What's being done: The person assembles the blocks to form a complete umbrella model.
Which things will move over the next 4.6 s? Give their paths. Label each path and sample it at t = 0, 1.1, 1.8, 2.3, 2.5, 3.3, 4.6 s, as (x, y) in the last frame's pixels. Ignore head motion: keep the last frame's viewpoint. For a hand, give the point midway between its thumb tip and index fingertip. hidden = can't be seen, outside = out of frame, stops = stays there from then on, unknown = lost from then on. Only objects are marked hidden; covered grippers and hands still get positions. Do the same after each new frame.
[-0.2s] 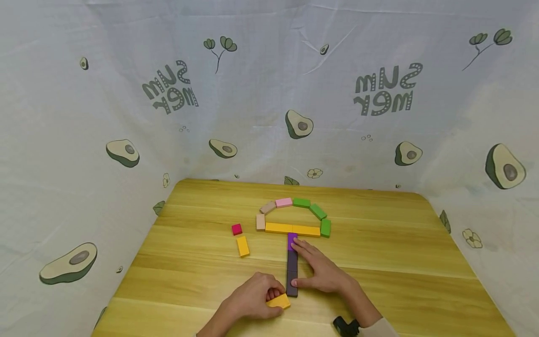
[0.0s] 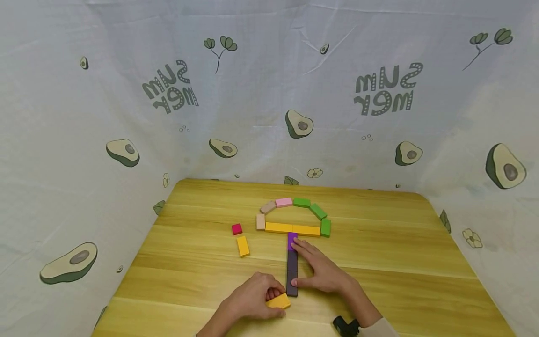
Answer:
yellow rectangular block: (243, 245) (243, 245) (243, 245) (243, 245) (243, 245) (244, 251) (257, 278)
left hand: (295, 307) (296, 306) (267, 258) (257, 250) (256, 249) (257, 254) (271, 284)

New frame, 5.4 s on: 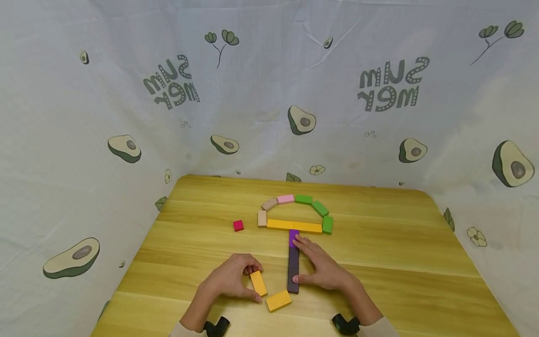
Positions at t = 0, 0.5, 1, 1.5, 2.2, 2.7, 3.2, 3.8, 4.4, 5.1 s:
small red cube: (238, 226) (238, 226) (238, 226) (238, 226) (238, 226) (238, 226) (238, 226) (247, 239) (257, 261) (257, 268)
left hand: (272, 289) (273, 292) (273, 292) (271, 287) (264, 266) (250, 233) (247, 227) (255, 242) (265, 263) (265, 271)

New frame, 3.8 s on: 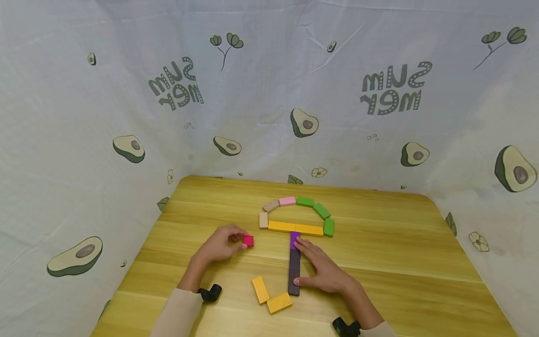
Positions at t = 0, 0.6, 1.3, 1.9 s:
small red cube: (248, 241) (258, 262) (258, 269) hidden
left hand: (256, 243) (266, 264) (266, 273) unknown

